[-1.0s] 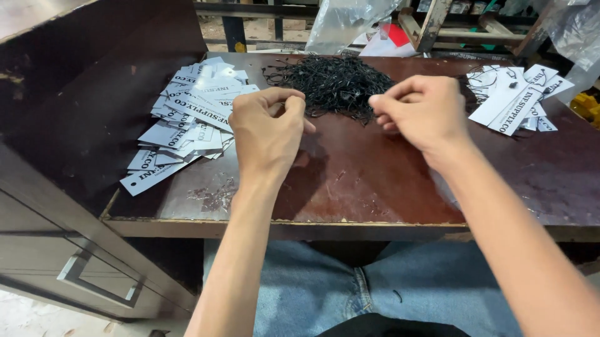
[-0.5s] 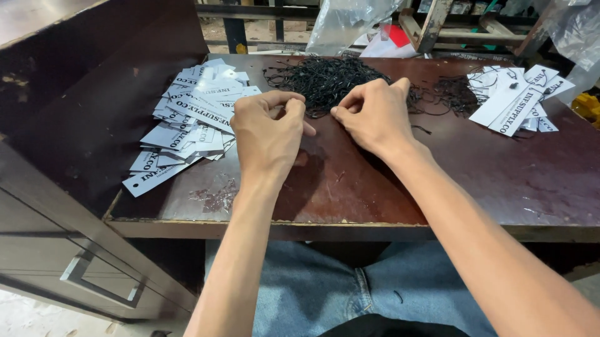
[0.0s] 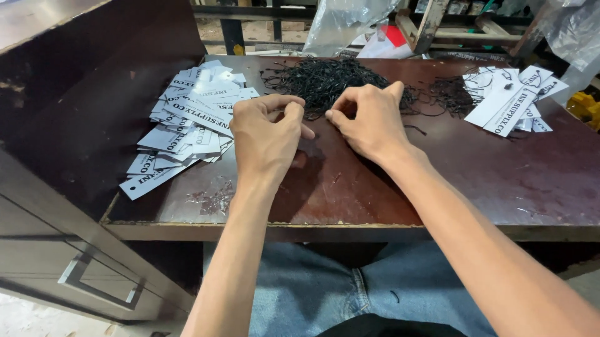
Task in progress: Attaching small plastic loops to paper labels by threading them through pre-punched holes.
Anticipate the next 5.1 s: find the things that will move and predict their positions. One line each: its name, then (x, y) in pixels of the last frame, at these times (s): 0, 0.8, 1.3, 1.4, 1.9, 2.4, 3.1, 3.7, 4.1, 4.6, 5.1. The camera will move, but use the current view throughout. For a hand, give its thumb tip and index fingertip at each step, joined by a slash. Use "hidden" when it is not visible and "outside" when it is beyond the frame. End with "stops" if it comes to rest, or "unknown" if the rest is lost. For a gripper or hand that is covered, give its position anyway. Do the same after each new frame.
white paper label: (203, 114) (203, 114) (203, 114) (203, 114) (247, 111) (230, 77) (293, 59) (305, 121) (319, 132) (321, 116) (320, 130)
black plastic string loop: hidden (316, 114) (320, 116) (316, 116) (315, 117) (316, 115) (330, 104) (329, 101) (350, 86) (349, 83) (349, 81)
left hand: (293, 111)/(311, 104) (307, 110)/(322, 99) (321, 114)/(309, 93) (288, 108)/(294, 94) (240, 117)/(245, 104) (243, 68)/(246, 70) (296, 59)/(308, 45) (314, 85)/(313, 79) (337, 95)/(335, 86) (336, 75)/(334, 64) (342, 98)/(329, 76)
right hand: (332, 113)/(332, 118) (309, 124)/(326, 92) (322, 123)/(317, 111) (323, 117)/(314, 111) (319, 127)/(315, 110) (315, 132)/(316, 113) (326, 102)/(327, 109) (332, 100)/(332, 109) (368, 71)/(363, 78) (336, 88)/(341, 89) (352, 69)/(349, 82)

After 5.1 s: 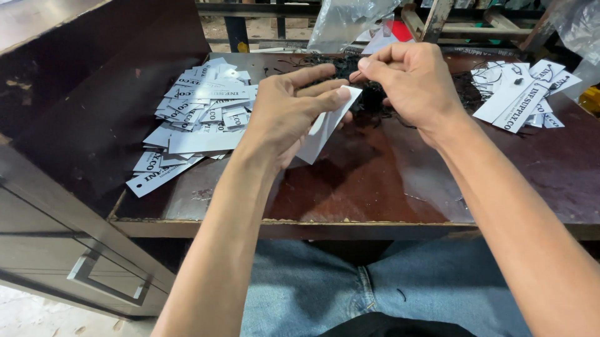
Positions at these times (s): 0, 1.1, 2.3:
black plastic string loop: (356, 75) (360, 83) (418, 98)
left hand: (349, 92)/(336, 70) (361, 97)/(355, 97) (319, 110)/(324, 87)
right hand: (359, 63)/(356, 77) (359, 69)/(360, 82) (409, 50)/(408, 58)

